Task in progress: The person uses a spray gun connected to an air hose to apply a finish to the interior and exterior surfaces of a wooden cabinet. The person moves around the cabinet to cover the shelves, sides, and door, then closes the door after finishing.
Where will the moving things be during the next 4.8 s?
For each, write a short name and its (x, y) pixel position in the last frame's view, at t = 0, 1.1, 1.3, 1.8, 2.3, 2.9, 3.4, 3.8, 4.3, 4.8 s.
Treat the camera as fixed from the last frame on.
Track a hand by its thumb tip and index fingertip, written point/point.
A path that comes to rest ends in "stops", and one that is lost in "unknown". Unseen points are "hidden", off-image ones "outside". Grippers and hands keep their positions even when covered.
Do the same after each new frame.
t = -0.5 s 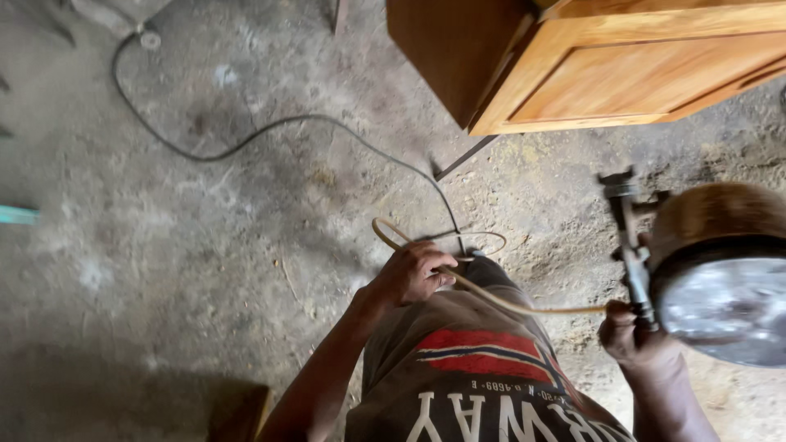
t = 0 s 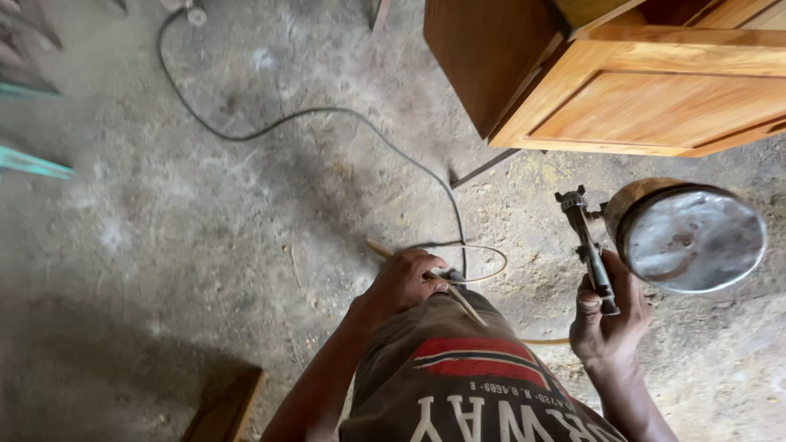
metal spray gun with paint cup: (651, 243) (484, 216) (507, 231) (554, 179) (517, 263) (461, 270) (465, 256) (517, 253) (654, 259) (525, 246)
yellow air hose: (442, 280) (350, 235) (347, 229) (351, 233) (355, 236) (375, 244) (408, 242) (437, 254) (451, 300) (457, 302)
left hand: (445, 282)/(445, 263) (357, 248)/(367, 230) (353, 246)/(363, 228) (353, 245)/(365, 228) (358, 252)/(370, 233) (407, 297)/(429, 281) (436, 308)/(455, 305) (486, 317)/(489, 281) (453, 312)/(457, 293) (466, 310)/(463, 301)
right hand: (589, 294)/(604, 253) (451, 237)/(465, 249) (458, 265)/(470, 266) (506, 216)/(534, 239) (418, 286)/(473, 272) (417, 308)/(440, 293) (434, 317)/(453, 290) (494, 308)/(505, 275) (597, 302)/(612, 259) (525, 281)/(544, 262)

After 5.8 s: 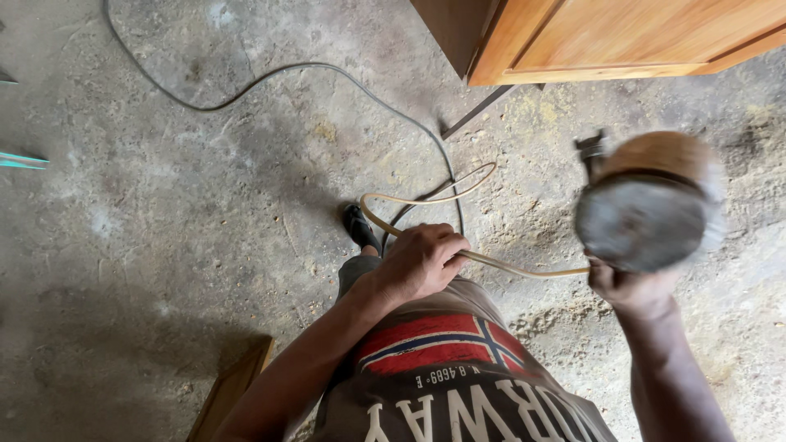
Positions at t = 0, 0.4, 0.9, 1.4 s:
metal spray gun with paint cup: (639, 206) (553, 180) (634, 146) (694, 160)
yellow air hose: (459, 253) (462, 256) (467, 235) (487, 244)
left hand: (468, 260)/(462, 253) (471, 261)/(464, 255) (467, 239)/(471, 227) (484, 250)/(492, 240)
right hand: (605, 256)/(652, 213) (545, 230)/(557, 210) (593, 190)/(584, 187) (661, 187)/(646, 189)

